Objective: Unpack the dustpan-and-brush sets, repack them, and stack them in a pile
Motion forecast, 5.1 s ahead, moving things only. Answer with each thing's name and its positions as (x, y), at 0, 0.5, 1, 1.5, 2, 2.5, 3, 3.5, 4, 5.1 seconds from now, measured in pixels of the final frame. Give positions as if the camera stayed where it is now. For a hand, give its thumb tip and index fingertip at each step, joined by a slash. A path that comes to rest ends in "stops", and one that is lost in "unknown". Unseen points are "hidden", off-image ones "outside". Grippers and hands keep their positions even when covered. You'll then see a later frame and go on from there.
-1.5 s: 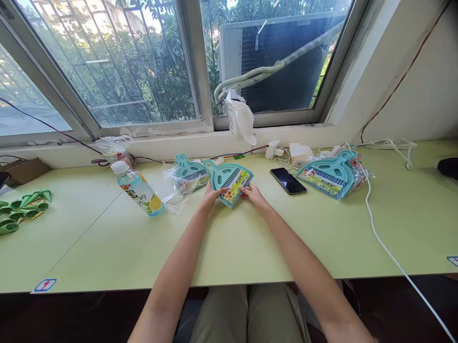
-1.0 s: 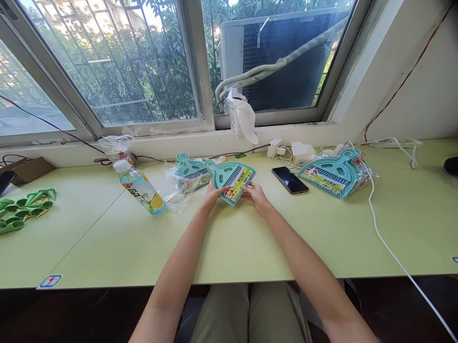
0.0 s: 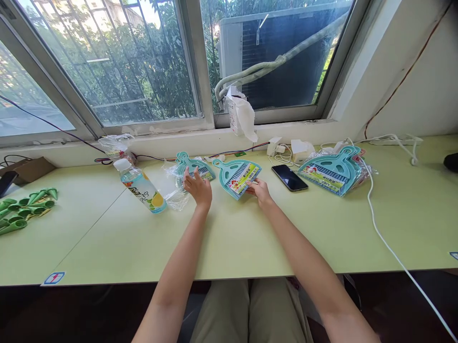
teal dustpan-and-brush set: (237, 177) (237, 176) (232, 188) (235, 184) (234, 187) (240, 179) (238, 182) (232, 185) (234, 179) (238, 173)
clear plastic bag: (179, 191) (188, 185) (192, 188) (194, 188) (195, 189) (203, 194) (201, 197) (196, 182) (212, 168) (227, 166)
left hand: (204, 180)/(200, 169) (208, 176)/(202, 175) (204, 179)/(204, 187) (203, 182)/(202, 186) (204, 181)/(198, 182) (214, 193)/(210, 189) (209, 190)/(208, 191) (210, 182)/(210, 180) (218, 177)/(217, 172) (228, 179)/(230, 177)

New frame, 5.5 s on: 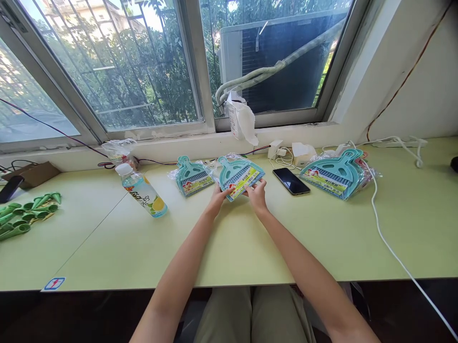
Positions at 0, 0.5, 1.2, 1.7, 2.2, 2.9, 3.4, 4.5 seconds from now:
teal dustpan-and-brush set: (239, 176) (238, 171) (240, 173) (243, 174) (247, 175) (249, 174) (242, 173) (243, 172)
clear plastic bag: (231, 170) (232, 164) (235, 166) (241, 170) (246, 172) (249, 173) (242, 173) (243, 173)
left hand: (235, 188)/(228, 179) (234, 186)/(224, 173) (228, 180)/(235, 181) (236, 188)/(238, 185) (241, 191)/(242, 188) (243, 193)/(244, 190) (237, 186)/(238, 185) (235, 183)/(238, 182)
right hand: (244, 184)/(255, 178) (247, 181)/(250, 178) (248, 180)/(251, 178) (251, 183)/(254, 179) (258, 179)/(258, 180) (265, 176)/(259, 180) (247, 183)/(251, 180) (250, 181)/(253, 178)

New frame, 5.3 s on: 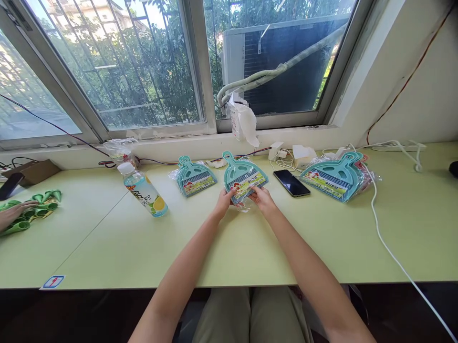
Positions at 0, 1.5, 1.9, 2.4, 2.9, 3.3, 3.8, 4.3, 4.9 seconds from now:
left hand: (237, 189)/(238, 187) (231, 191)/(232, 192) (233, 191)/(233, 193) (240, 197)/(240, 195) (233, 186)/(237, 189) (235, 186)/(228, 180) (230, 184)/(229, 186) stops
right hand: (250, 185)/(251, 183) (265, 177)/(263, 178) (264, 178)/(261, 177) (265, 176)/(266, 178) (260, 176)/(259, 178) (261, 176)/(259, 177) (256, 178)/(255, 179) (250, 183)/(254, 184) (250, 186)/(253, 185)

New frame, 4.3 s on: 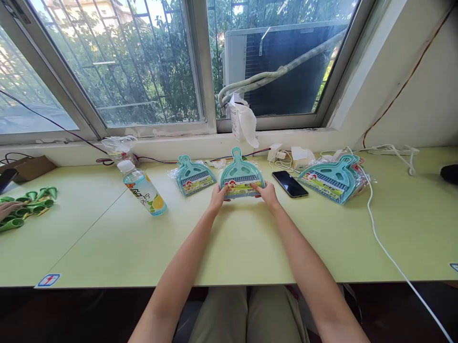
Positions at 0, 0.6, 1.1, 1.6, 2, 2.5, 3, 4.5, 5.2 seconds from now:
teal dustpan-and-brush set: (241, 176) (241, 176) (242, 175) (294, 175) (330, 175) (330, 173) (329, 174) stops
clear plastic bag: (241, 177) (241, 177) (242, 176) (294, 176) (330, 176) (330, 174) (329, 175) stops
left hand: (229, 185)/(229, 186) (233, 189)/(229, 189) (230, 187)/(227, 185) (230, 187)/(231, 189) (231, 190)/(232, 193) (232, 191)/(233, 194) stops

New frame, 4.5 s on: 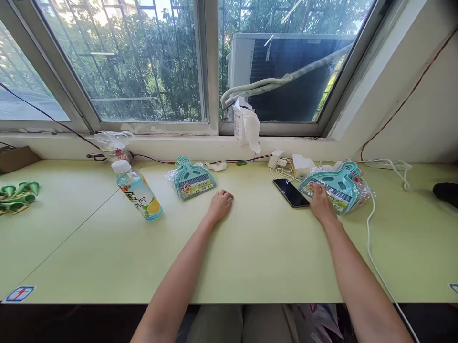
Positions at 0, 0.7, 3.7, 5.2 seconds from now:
teal dustpan-and-brush set: (193, 178) (193, 178) (225, 177) (236, 187)
clear plastic bag: (193, 179) (193, 179) (225, 177) (236, 186)
colorful label card: (197, 187) (197, 187) (232, 183) (241, 197)
left hand: (231, 201)/(234, 199) (230, 200)/(233, 200) (225, 195)/(216, 182) (221, 187)/(225, 186)
right hand: (313, 200)/(311, 184) (314, 198)/(308, 185) (269, 267)/(267, 242) (245, 195)/(251, 193)

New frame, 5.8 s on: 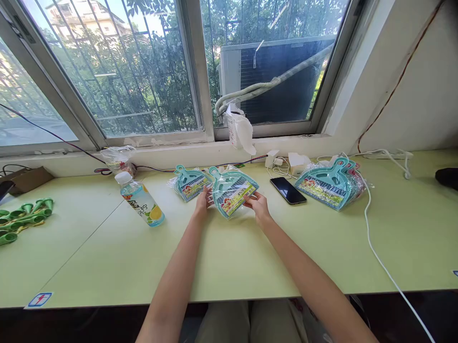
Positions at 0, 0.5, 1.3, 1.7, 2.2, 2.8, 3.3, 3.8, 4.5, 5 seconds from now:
teal dustpan-and-brush set: (233, 191) (242, 183) (246, 181) (245, 182) (239, 186) (235, 198) (241, 190) (235, 189) (233, 186) (241, 195)
clear plastic bag: (233, 189) (242, 183) (245, 181) (244, 182) (234, 183) (201, 186) (195, 186) (187, 190) stops
colorful label card: (238, 199) (245, 192) (248, 191) (248, 191) (242, 194) (243, 200) (246, 196) (242, 194) (252, 208) hidden
left hand: (206, 184)/(214, 188) (230, 203)/(232, 211) (232, 202)/(231, 208) (226, 194)/(226, 202) (214, 186)/(217, 192) (187, 190)/(187, 189) (192, 191)/(188, 181) (219, 190)/(221, 189) (221, 194)/(220, 182) (230, 200)/(234, 187)
right hand: (243, 195)/(246, 193) (251, 192)/(255, 189) (253, 191)/(257, 189) (251, 191)/(256, 191) (246, 195)/(250, 193) (247, 198)/(248, 193) (251, 194)/(253, 191) (247, 192)/(248, 190) (252, 190)/(251, 185) (244, 192)/(248, 195)

